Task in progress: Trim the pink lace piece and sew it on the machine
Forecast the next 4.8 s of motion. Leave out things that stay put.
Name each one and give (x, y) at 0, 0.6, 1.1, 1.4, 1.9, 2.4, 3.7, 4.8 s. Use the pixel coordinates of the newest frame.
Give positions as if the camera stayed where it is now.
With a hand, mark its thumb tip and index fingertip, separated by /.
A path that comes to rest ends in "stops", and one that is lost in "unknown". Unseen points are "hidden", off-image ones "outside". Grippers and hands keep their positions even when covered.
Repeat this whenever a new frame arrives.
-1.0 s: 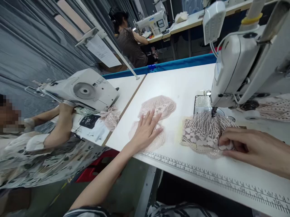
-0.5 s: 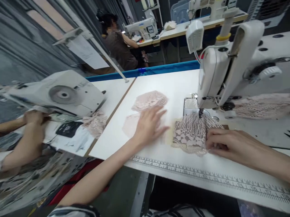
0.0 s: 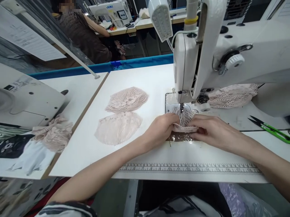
pink lace piece: (184, 122) (189, 114) (185, 124) (182, 121) (182, 121) (181, 117) (182, 114) (181, 109)
left hand: (167, 124)/(176, 129) (181, 118)/(175, 123) (179, 133)/(184, 128) (178, 134)/(186, 126) (179, 134)/(185, 124) (176, 126)/(184, 119) (179, 122)/(182, 124) (177, 121)/(184, 116)
right hand: (192, 132)/(191, 133) (196, 115)/(191, 118) (196, 132)/(189, 133) (195, 131)/(186, 132) (196, 131)/(185, 130) (193, 124)/(185, 125) (189, 122)/(185, 122) (190, 118)/(185, 120)

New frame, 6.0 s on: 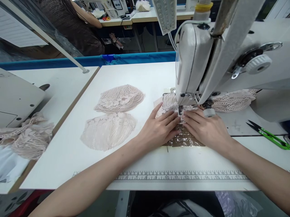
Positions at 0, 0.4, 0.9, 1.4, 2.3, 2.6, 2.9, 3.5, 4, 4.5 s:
pink lace piece: (178, 108) (177, 108) (176, 106) (175, 105) (175, 102) (175, 101) (173, 101) (178, 130) (183, 133) (184, 132)
left hand: (181, 131)/(182, 119) (179, 133)/(181, 122) (179, 131)/(180, 119) (179, 129)/(180, 116) (179, 127)/(180, 113) (180, 127)/(179, 112) (177, 124)/(174, 113) (174, 124)/(180, 120) (181, 132)/(182, 120) (181, 134)/(182, 119)
right hand: (186, 123)/(184, 117) (192, 123)/(183, 120) (193, 123)/(184, 118) (192, 122)/(184, 116) (192, 121)/(182, 112) (192, 122)/(183, 112) (194, 121)/(185, 113) (194, 127)/(182, 125) (195, 126)/(185, 123) (191, 125)/(186, 115)

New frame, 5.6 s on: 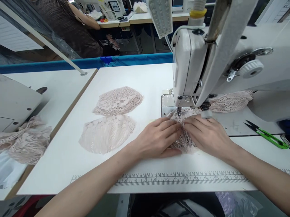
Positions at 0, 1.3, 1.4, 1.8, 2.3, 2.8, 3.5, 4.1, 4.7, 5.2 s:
pink lace piece: (184, 131) (180, 123) (181, 123) (181, 121) (180, 119) (180, 116) (179, 113) (178, 111) (176, 107) (173, 105)
left hand: (183, 148)/(183, 130) (175, 131)/(179, 123) (175, 130)/(179, 121) (175, 133)/(181, 125) (174, 130)/(180, 122) (173, 131)/(180, 123) (178, 134)/(180, 124) (178, 136)/(178, 124) (180, 132)/(179, 117) (180, 129)/(178, 115)
right hand: (191, 127)/(185, 125) (190, 130)/(182, 131) (190, 129)/(182, 130) (189, 129)/(181, 128) (189, 130)/(180, 127) (189, 128)/(181, 126) (187, 128)/(182, 124) (191, 127)/(183, 124) (191, 123)/(182, 120) (191, 122)/(182, 117)

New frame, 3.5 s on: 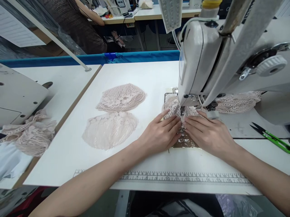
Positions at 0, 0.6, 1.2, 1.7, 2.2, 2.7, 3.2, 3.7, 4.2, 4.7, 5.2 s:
pink lace piece: (183, 113) (182, 110) (179, 106) (177, 104) (176, 101) (170, 104) (159, 162) (154, 182) outside outside (72, 80)
left hand: (181, 134)/(183, 123) (181, 136)/(181, 123) (183, 132)/(182, 116) (183, 129)/(181, 114) (179, 123)/(179, 110) (163, 115)/(167, 118) (151, 147)/(159, 150) (135, 170)/(141, 166) (109, 210)/(126, 180) outside (49, 77)/(53, 78)
right hand: (190, 128)/(185, 124) (194, 127)/(187, 124) (195, 123)/(185, 119) (194, 122)/(185, 117) (198, 120)/(189, 114) (194, 124)/(186, 116) (174, 159)/(170, 156) (167, 173)/(167, 152) (122, 205)/(137, 196) (120, 216)/outside (86, 71)/(94, 72)

